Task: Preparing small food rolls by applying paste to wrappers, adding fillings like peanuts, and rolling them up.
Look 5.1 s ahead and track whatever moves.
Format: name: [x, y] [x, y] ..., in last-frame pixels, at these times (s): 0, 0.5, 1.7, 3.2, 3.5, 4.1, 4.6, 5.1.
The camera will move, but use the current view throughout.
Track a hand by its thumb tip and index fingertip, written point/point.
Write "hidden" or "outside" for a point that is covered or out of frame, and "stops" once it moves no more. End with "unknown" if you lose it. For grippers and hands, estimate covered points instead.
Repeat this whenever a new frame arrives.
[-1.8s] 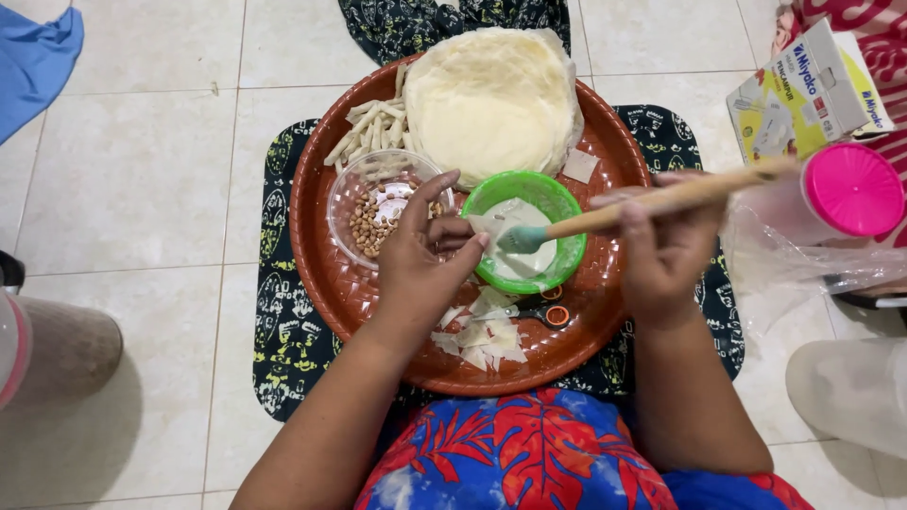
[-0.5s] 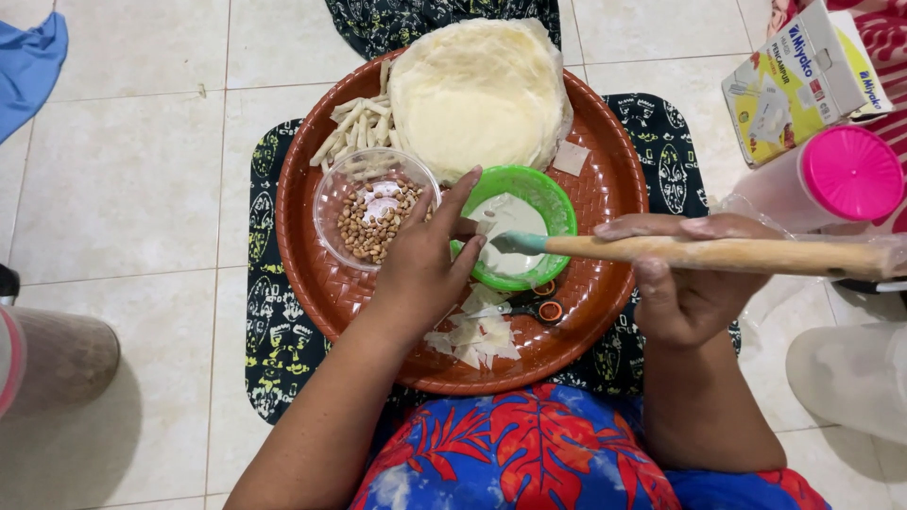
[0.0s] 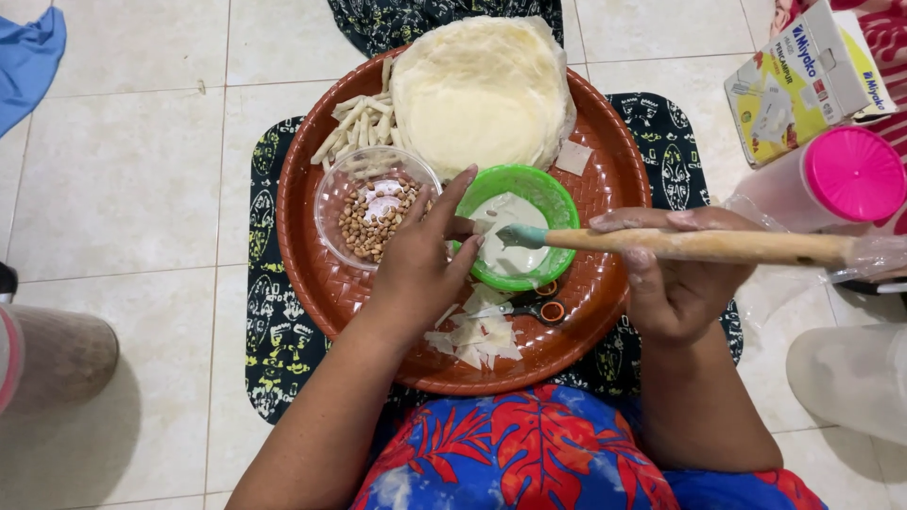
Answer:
teal silicone brush with wooden handle: [683, 245] [669, 222] [577, 188] stops
small rolled pastry wrapper: [480, 228] [483, 222] [479, 228] [488, 248] [487, 256] [494, 251] [505, 238] hidden
left hand: [473, 242]/[472, 171] [475, 246]/[480, 178] [484, 247]/[454, 170] [508, 269]/[469, 178] [512, 276]/[470, 180] [517, 277]/[488, 191] [507, 265]/[474, 195] [436, 208]/[395, 144]
right hand: [637, 245]/[682, 217] [629, 225]/[675, 198] [562, 202]/[544, 185] [504, 256]/[503, 250] [505, 269]/[499, 259] [515, 278]/[507, 258] [518, 267]/[515, 252] [525, 253]/[532, 234]

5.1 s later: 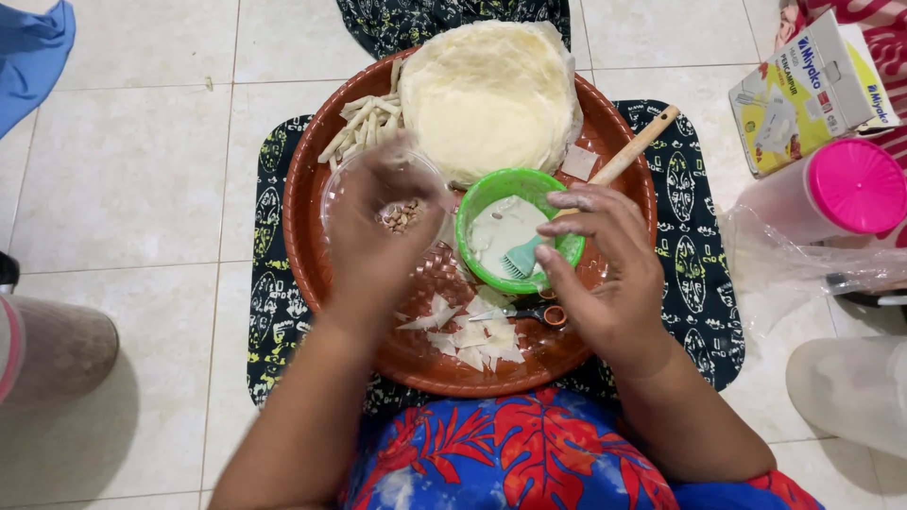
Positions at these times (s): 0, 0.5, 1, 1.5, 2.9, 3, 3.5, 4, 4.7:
small square pastry wrapper: hidden hidden hidden hidden [426, 257] [410, 250] [390, 250] [359, 259] [400, 252]
small square pastry wrapper: hidden hidden hidden hidden [611, 232] [591, 270] [446, 302] stops
left hand: [450, 207]/[413, 142] [351, 107]/[352, 66] [413, 92]/[396, 115] [479, 309]/[469, 296] [410, 261]/[410, 235] [398, 253]/[394, 229] [390, 262]/[373, 244] [351, 260]/[343, 257] [377, 254]/[381, 245]
right hand: [538, 255]/[546, 236] [575, 244]/[581, 225] [575, 278]/[574, 253] [564, 292]/[559, 280] [627, 262]/[621, 247] [618, 293]/[611, 279] [487, 284]/[475, 287] [416, 207]/[401, 215] [401, 180]/[402, 176]

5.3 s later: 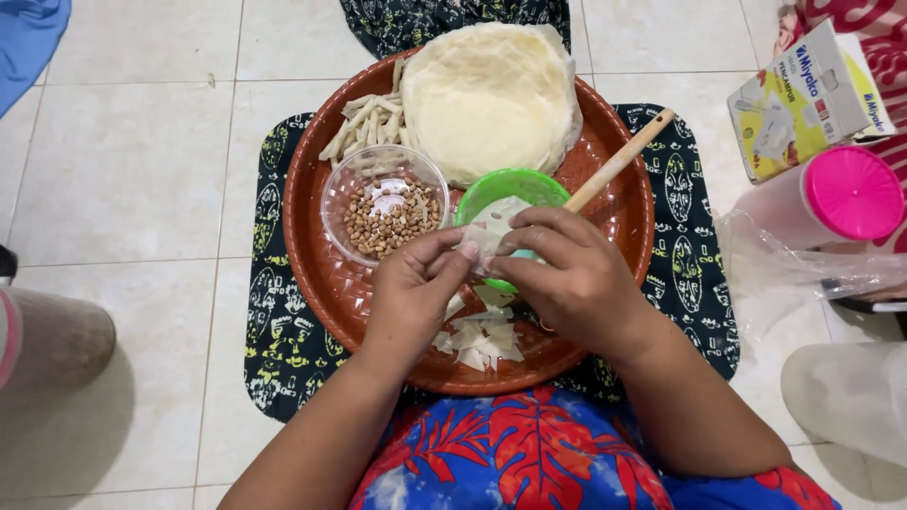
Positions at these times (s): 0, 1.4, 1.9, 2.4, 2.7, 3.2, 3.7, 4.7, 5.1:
small square pastry wrapper: [483, 245] [491, 264] [485, 265] [491, 268] [490, 268] [489, 273] [490, 280] [502, 301] [493, 323]
left hand: [467, 255]/[466, 235] [495, 287]/[491, 234] [483, 279]/[469, 221] [481, 278]/[484, 218] [472, 276]/[478, 213] [473, 274]/[486, 208] [474, 281]/[478, 210] [491, 316]/[511, 230] [491, 333]/[518, 246]
right hand: [489, 258]/[492, 262] [510, 273]/[512, 270] [507, 270]/[508, 279] [506, 267]/[514, 278] [511, 263]/[514, 273] [512, 266]/[520, 279] [513, 269]/[516, 282] [524, 306]/[514, 254] [523, 325]/[517, 305]

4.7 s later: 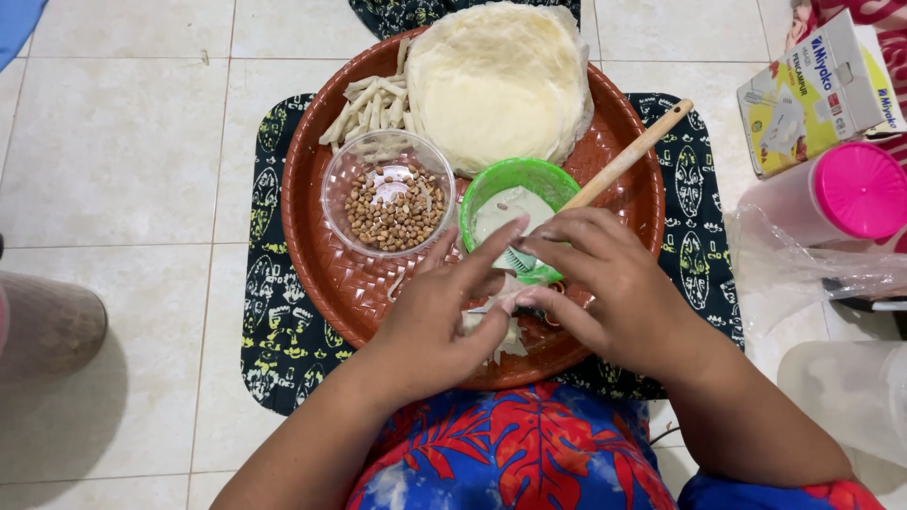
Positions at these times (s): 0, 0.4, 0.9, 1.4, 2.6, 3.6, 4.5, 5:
teal silicone brush with wooden handle: [599, 183] [599, 183] [599, 183] [599, 183] [715, 210] [657, 182] [595, 178] [595, 178]
small square pastry wrapper: [510, 292] [501, 315] [499, 280] [515, 244] [498, 210] stops
left hand: [498, 307]/[522, 220] [498, 325]/[529, 236] [499, 300]/[505, 217] [512, 263]/[505, 250] [492, 227]/[487, 216] [494, 230]/[491, 219] [501, 227]/[494, 220] [503, 229]/[494, 223]
right hand: [532, 298]/[523, 244] [531, 318]/[524, 296] [525, 293]/[529, 285] [524, 257]/[527, 247] [721, 197]/[774, 181] [671, 173]/[708, 139] [547, 213]/[533, 205] [519, 226]/[520, 221]

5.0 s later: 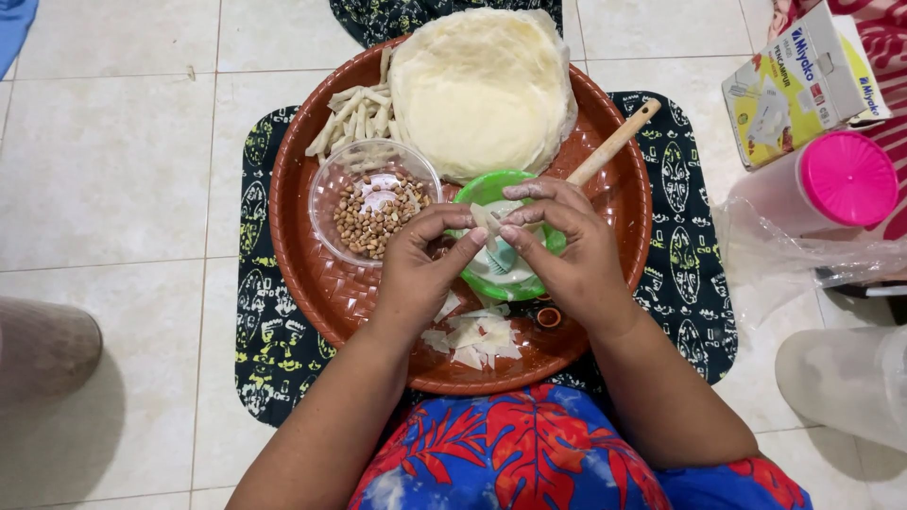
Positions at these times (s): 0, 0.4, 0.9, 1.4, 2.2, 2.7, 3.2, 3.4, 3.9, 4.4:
small square pastry wrapper: [485, 220] [483, 225] [480, 239] [486, 242] [346, 91] hidden hidden hidden hidden hidden
small square pastry wrapper: [449, 303] [449, 303] [449, 303] [449, 303] [449, 303] [433, 290] [437, 274] [447, 278] [476, 236] [456, 223]
left hand: [488, 236]/[479, 230] [491, 244]/[478, 238] [500, 254]/[481, 235] [492, 248]/[478, 240] [351, 98]/[338, 95] [316, 87]/[309, 66] [404, 295]/[416, 297] [442, 292]/[452, 277] [455, 247]/[461, 234] [444, 232]/[443, 217]
right hand: [503, 232]/[504, 228] [496, 240]/[497, 234] [498, 251]/[488, 240] [513, 261]/[492, 246] [547, 280]/[527, 262] [439, 330]/[427, 303] [462, 296]/[454, 279] [447, 312]/[444, 305] [551, 246]/[557, 220] [583, 172]/[610, 137]

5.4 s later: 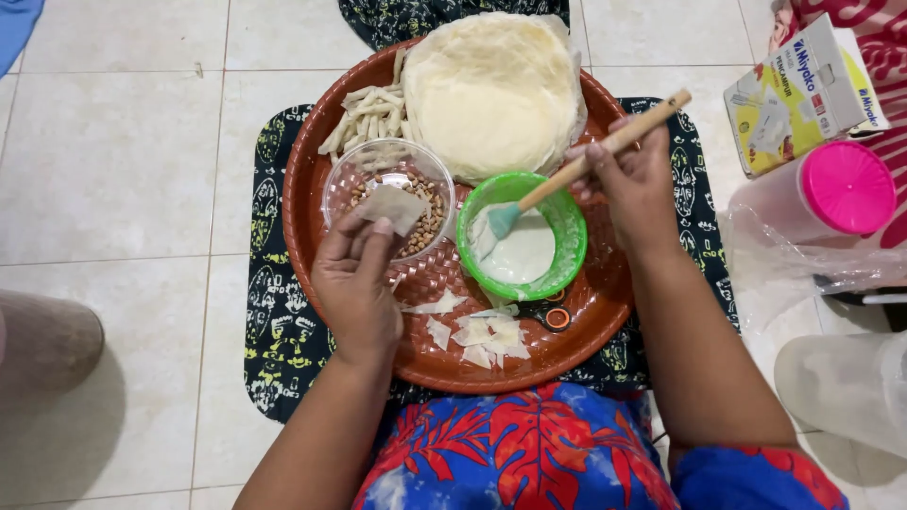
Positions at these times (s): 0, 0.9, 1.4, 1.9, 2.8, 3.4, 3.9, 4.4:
small square pastry wrapper: [394, 210] [360, 213] [358, 218] [351, 219] [425, 205] [490, 209] [491, 210] [504, 224]
left hand: [384, 230]/[375, 206] [350, 234]/[334, 211] [348, 234]/[328, 215] [343, 233]/[326, 214] [416, 223]/[409, 208] [477, 232]/[475, 207] [482, 236]/[479, 212] [499, 241]/[494, 220]
right hand: [598, 144]/[616, 124] [676, 111]/[724, 90] [418, 201]/[409, 209] [402, 198]/[396, 203] [465, 171]/[464, 163] [499, 217]/[501, 221] [498, 226]/[501, 223] [516, 232]/[519, 232]

